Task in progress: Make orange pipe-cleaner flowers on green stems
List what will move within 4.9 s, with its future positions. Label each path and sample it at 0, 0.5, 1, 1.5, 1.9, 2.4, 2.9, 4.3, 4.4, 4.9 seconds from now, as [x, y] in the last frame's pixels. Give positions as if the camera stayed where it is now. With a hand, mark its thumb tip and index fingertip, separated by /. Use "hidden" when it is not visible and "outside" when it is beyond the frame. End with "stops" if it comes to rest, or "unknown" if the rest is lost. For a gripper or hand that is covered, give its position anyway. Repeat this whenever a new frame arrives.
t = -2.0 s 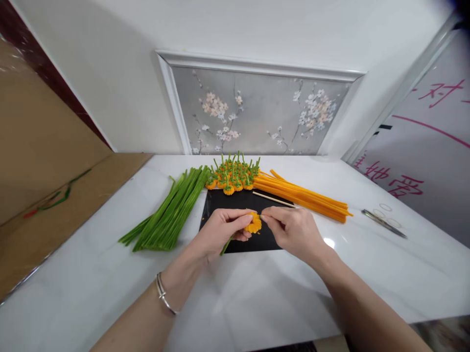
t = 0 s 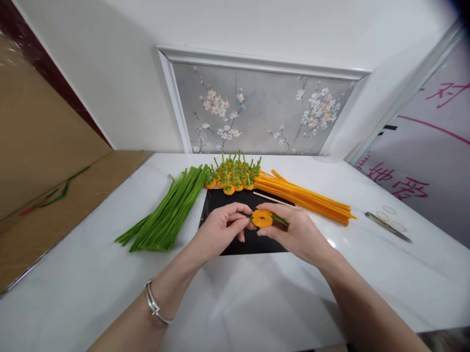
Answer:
orange pipe-cleaner flower with green stem: [262, 219] [263, 221] [261, 226] [255, 238] [248, 230] [257, 229] [254, 227] [251, 245] [250, 244] [247, 243]
left hand: [250, 220]/[253, 216] [249, 217]/[253, 214] [248, 224]/[251, 237] [260, 226]/[260, 230] [260, 231]/[264, 230] [257, 221]/[266, 221] [249, 213]/[254, 222] [263, 230]/[260, 246] [262, 230]/[261, 247] [259, 231]/[261, 235]
right hand: [261, 229]/[256, 210] [262, 229]/[255, 214] [259, 236]/[252, 222] [256, 250]/[249, 220] [265, 225]/[265, 234] [272, 222]/[273, 231] [271, 223]/[269, 230] [272, 228]/[269, 227] [273, 228]/[271, 226] [280, 221]/[279, 222]

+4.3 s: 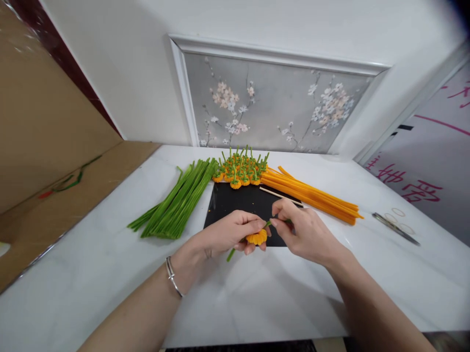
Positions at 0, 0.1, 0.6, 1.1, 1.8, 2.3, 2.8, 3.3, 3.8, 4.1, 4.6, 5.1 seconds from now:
orange pipe-cleaner flower with green stem: [257, 236] [257, 235] [254, 233] [254, 230] [259, 216] [264, 210] [265, 207] [265, 207] [268, 207] [269, 207] [270, 204] [262, 209]
left hand: [270, 222]/[267, 238] [270, 222]/[267, 238] [266, 222]/[268, 227] [264, 212]/[261, 219] [253, 196]/[254, 209] [259, 216]/[263, 204] [265, 224]/[265, 190] [263, 217]/[263, 189] [256, 210]/[268, 203] [253, 208]/[264, 204] [261, 209]/[268, 214] [273, 218]/[270, 235]
right hand: [278, 221]/[276, 219] [280, 220]/[278, 219] [287, 215]/[286, 215] [264, 232]/[257, 229] [271, 217]/[264, 213] [276, 210]/[269, 208] [275, 210]/[270, 206] [279, 208]/[271, 207] [279, 210]/[277, 205] [280, 209]/[280, 212] [284, 205]/[283, 209] [272, 211]/[268, 218]

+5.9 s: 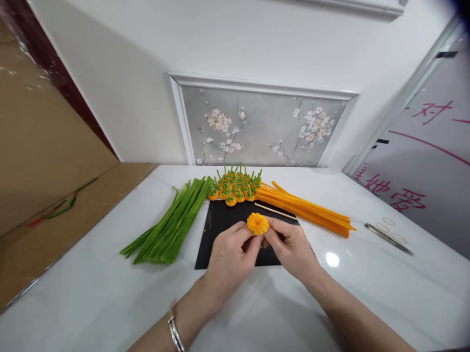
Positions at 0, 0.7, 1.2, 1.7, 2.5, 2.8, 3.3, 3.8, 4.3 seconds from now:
orange pipe-cleaner flower with green stem: [258, 224] [253, 233] [257, 235] [251, 224] [248, 211] [246, 214] [246, 217] [249, 223] [254, 224]
left hand: [257, 235]/[257, 247] [251, 226]/[258, 226] [256, 226]/[263, 227] [252, 220]/[250, 221] [245, 209]/[247, 206] [245, 210]/[247, 208] [249, 210]/[251, 212] [254, 214]/[255, 221] [259, 224]/[262, 218]
right hand: [265, 226]/[252, 222] [268, 231]/[264, 235] [267, 230]/[260, 229] [265, 230]/[253, 233] [267, 213]/[262, 216] [257, 212]/[252, 211] [252, 207]/[252, 214] [252, 212]/[246, 217] [256, 213]/[254, 221]

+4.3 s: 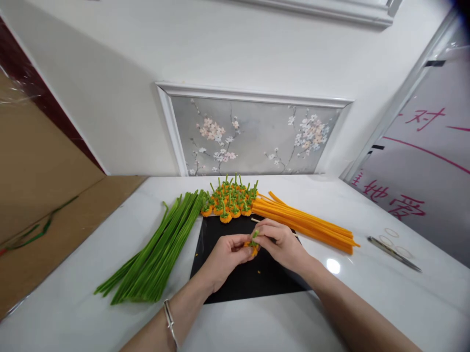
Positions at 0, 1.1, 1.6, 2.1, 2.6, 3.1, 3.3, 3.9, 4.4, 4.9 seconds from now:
orange pipe-cleaner flower with green stem: [253, 248] [247, 243] [245, 242] [248, 237] [245, 240] [248, 240] [248, 242] [246, 236] stops
left hand: [259, 249]/[262, 241] [259, 248]/[251, 239] [247, 230]/[241, 238] [247, 245]/[243, 233] [251, 236]/[247, 232] [252, 237]/[252, 235] [254, 238]/[253, 238] [246, 240]/[250, 229] [239, 232]/[235, 221] [244, 234]/[242, 226]
right hand: [256, 237]/[254, 245] [259, 242]/[249, 249] [255, 242]/[249, 249] [258, 240]/[249, 243] [253, 250]/[244, 253] [258, 244]/[249, 251] [256, 245]/[251, 252] [248, 238]/[254, 245] [255, 242]/[246, 235] [251, 239]/[247, 239]

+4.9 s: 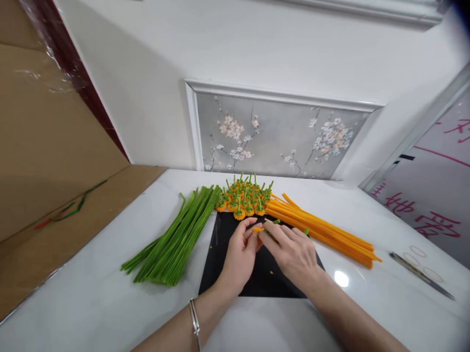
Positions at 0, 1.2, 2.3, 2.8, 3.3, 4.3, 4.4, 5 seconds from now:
orange pipe-cleaner flower with green stem: [258, 232] [265, 234] [268, 232] [269, 230] [270, 231] [268, 231] [268, 232] [266, 239]
left hand: [260, 230]/[257, 221] [266, 230]/[264, 229] [271, 237]/[268, 225] [269, 232]/[269, 225] [267, 236]/[270, 225] [267, 237]/[270, 229] [267, 237]/[271, 231] [271, 237]/[269, 231]
right hand: [267, 235]/[262, 235] [269, 235]/[262, 233] [273, 230]/[271, 236] [273, 233]/[269, 223] [275, 235]/[268, 240] [276, 234]/[267, 227] [275, 235]/[266, 230] [270, 237]/[263, 240]

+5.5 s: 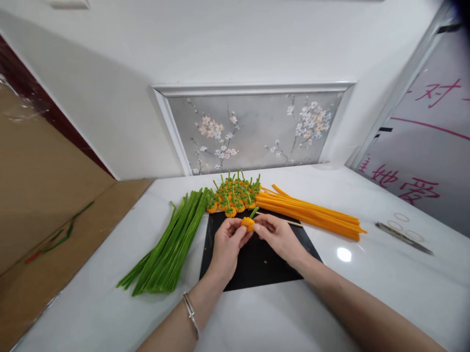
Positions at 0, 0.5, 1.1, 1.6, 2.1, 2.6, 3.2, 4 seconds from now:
orange pipe-cleaner flower with green stem: [248, 225] [255, 225] [256, 218] [255, 222] [254, 223] [256, 219] [256, 225] [257, 221]
left hand: [250, 226]/[245, 225] [257, 227]/[256, 223] [258, 219]/[254, 217] [257, 222]/[252, 224] [257, 223]/[255, 221] [256, 218]/[253, 218] [258, 220]/[258, 221] [257, 221]/[258, 219]
right hand: [254, 226]/[252, 223] [259, 223]/[255, 228] [259, 216]/[256, 216] [257, 218]/[253, 220] [258, 218]/[252, 219] [266, 209]/[260, 213] [259, 226]/[256, 218] [259, 224]/[257, 226]

